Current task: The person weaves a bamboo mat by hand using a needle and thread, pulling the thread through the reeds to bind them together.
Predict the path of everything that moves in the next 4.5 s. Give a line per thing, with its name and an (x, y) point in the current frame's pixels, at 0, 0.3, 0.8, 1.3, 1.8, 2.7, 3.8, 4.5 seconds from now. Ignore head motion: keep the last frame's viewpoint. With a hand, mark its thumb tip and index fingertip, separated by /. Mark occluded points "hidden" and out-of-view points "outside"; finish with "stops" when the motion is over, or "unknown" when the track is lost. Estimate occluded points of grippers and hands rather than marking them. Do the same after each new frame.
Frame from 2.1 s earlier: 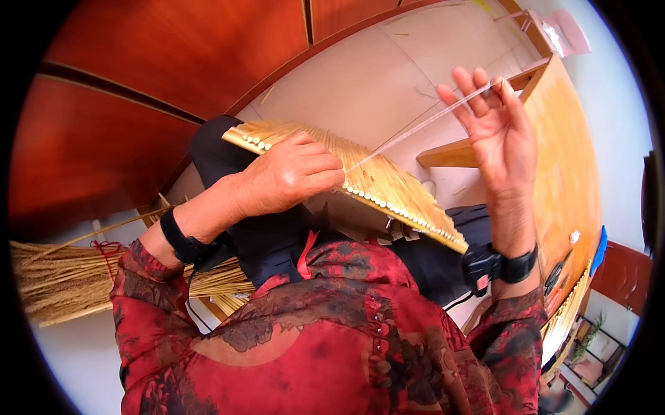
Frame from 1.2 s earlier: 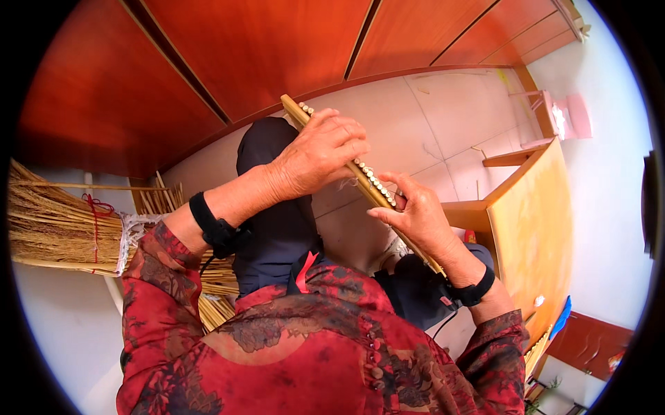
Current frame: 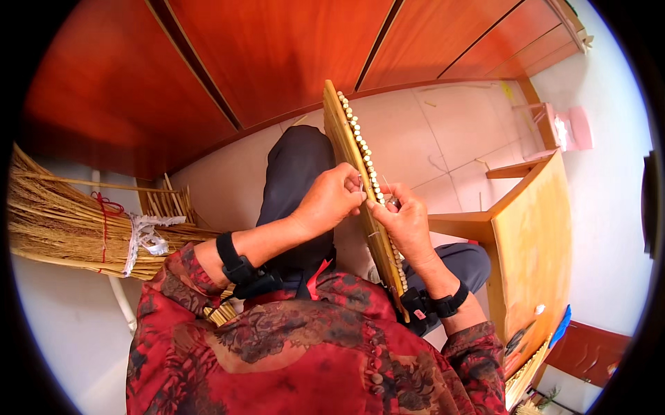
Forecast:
woven reed mat: (368, 192) (370, 193) (359, 191) (360, 189) (360, 188) (363, 186) (353, 166) (351, 158)
needle with white thread: (362, 185) (338, 179) (315, 166) (350, 168) (438, 135) (420, 152) (355, 171) (342, 172)
left hand: (358, 194)/(356, 181) (318, 189)/(316, 193) (302, 129)/(330, 115) (328, 168)/(348, 161) (333, 170)/(353, 160) (326, 180)/(343, 174) (307, 164)/(336, 152) (311, 168)/(335, 152)
right hand: (369, 205)/(377, 195) (371, 204)/(379, 192) (372, 190)/(364, 185) (353, 168)/(353, 168) (511, 115)/(506, 114) (481, 105)/(482, 110) (366, 179)/(358, 176) (352, 183)/(347, 170)

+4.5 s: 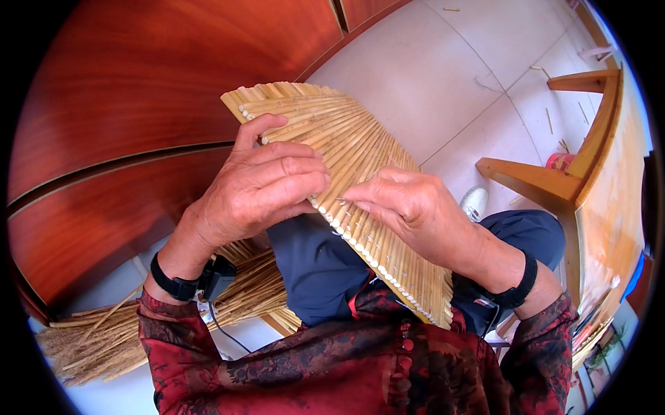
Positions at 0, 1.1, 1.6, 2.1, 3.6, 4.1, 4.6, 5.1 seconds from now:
woven reed mat: (351, 171) (348, 174) (327, 206) (347, 196) (335, 202) (337, 203) (333, 211) (340, 238)
needle with white thread: (344, 200) (345, 200) (367, 194) (389, 177) (374, 185) (373, 185) (369, 186) hidden
left hand: (302, 207)/(319, 183) (311, 201)/(327, 173) (314, 196)/(326, 163) (329, 185)/(339, 160) (319, 187)/(327, 165) (316, 182)/(325, 164) (319, 175)/(319, 160) (325, 175)/(319, 161)
right hand: (364, 209)/(349, 197) (383, 205)/(376, 201) (395, 189)/(374, 180) (429, 180)/(393, 173) (405, 186)/(370, 182) (403, 185)/(370, 183) (385, 193)/(364, 191) (384, 190)/(372, 170)

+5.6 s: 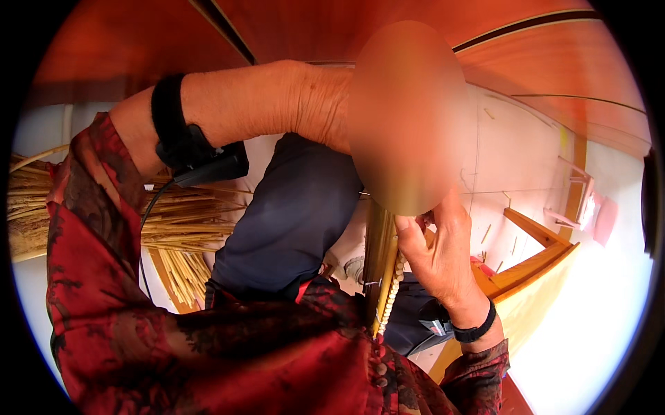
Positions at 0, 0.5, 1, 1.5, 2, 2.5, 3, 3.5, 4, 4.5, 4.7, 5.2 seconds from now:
woven reed mat: (383, 239) (442, 244) (458, 232) (509, 206) (572, 101) (511, 182) (458, 212) (460, 216) (459, 212) (444, 220) (447, 220) (451, 217)
needle with white thread: hidden hidden (544, 223) hidden (559, 195) (491, 181) (435, 209) (441, 239) (454, 230) (423, 261) (428, 265) (441, 263)
left hand: (398, 177)/(418, 167) (467, 174)/(483, 152) (535, 186)/(552, 159) (592, 170)/(599, 128) unknown
right hand: (405, 211)/(430, 154) (499, 241)/(507, 234) (535, 240)/(550, 236) unknown

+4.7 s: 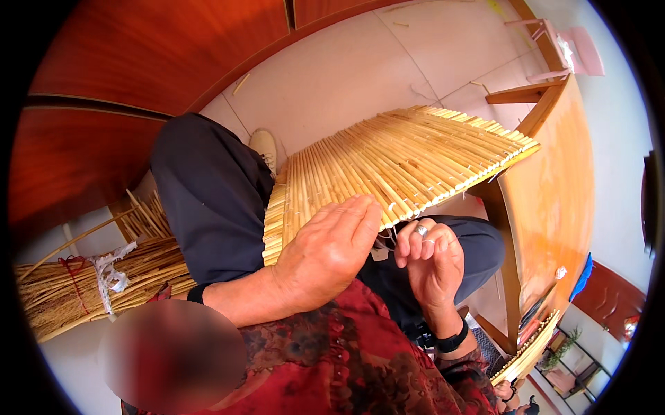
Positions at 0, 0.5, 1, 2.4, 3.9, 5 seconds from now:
woven reed mat: (382, 171) (385, 165) (423, 138) (384, 106) (367, 111) (364, 117)
needle with white thread: (392, 237) (403, 226) (418, 179) (449, 167) (299, 120) (304, 132)
left hand: (363, 238)/(377, 203) (365, 221)/(382, 186) (382, 159)/(388, 136) (296, 99)/(304, 75) (284, 167)/(285, 125) (282, 177)/(293, 132)
right hand: (446, 238)/(424, 255) (437, 265)/(417, 276) (451, 187)/(421, 197) (507, 196)/(505, 179) (322, 147)/(307, 131) (331, 155)/(320, 142)

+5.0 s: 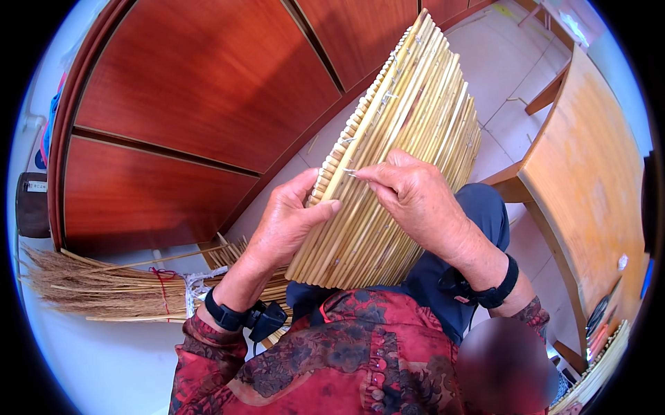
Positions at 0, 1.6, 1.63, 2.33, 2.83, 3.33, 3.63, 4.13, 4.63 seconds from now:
woven reed mat: (390, 156) (439, 183) (439, 183) (436, 188) stops
needle with white thread: (351, 172) (406, 219) (406, 220) (408, 226) stops
left hand: (340, 203)/(346, 174) (383, 239)/(389, 211) (384, 239)/(389, 211) (384, 242)/(386, 211) (388, 242)/(392, 211) (386, 242)/(390, 212) stops
right hand: (371, 185)/(364, 178) (416, 234)/(414, 223) (416, 235)/(415, 224) (421, 242)/(419, 236) (428, 245)/(425, 236) (427, 243)/(425, 234) stops

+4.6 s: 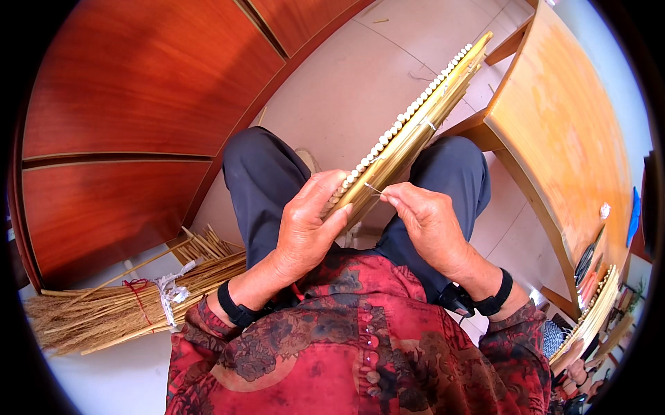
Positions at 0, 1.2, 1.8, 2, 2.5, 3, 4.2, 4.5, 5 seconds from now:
woven reed mat: (402, 145) (395, 140) (393, 138) (392, 138) (388, 136) (353, 142) (336, 117) (345, 115) (377, 133)
needle with white thread: (374, 189) (365, 181) (363, 183) (363, 183) (360, 180) (374, 181) (292, 146) (312, 155) (352, 176)
left hand: (346, 209)/(346, 175) (337, 200)/(334, 167) (333, 202)/(332, 168) (333, 203)/(333, 168) (333, 200)/(330, 167) (304, 172)/(298, 144) (276, 178)/(262, 141) (290, 190)/(274, 149) (321, 200)/(318, 165)
right hand: (392, 200)/(387, 194) (392, 198)/(384, 187) (382, 196)/(381, 189) (382, 195)/(380, 189) (380, 194)/(379, 190) (416, 199)/(409, 194) (325, 155)/(323, 155) (352, 174)/(348, 167) (377, 192)/(367, 177)

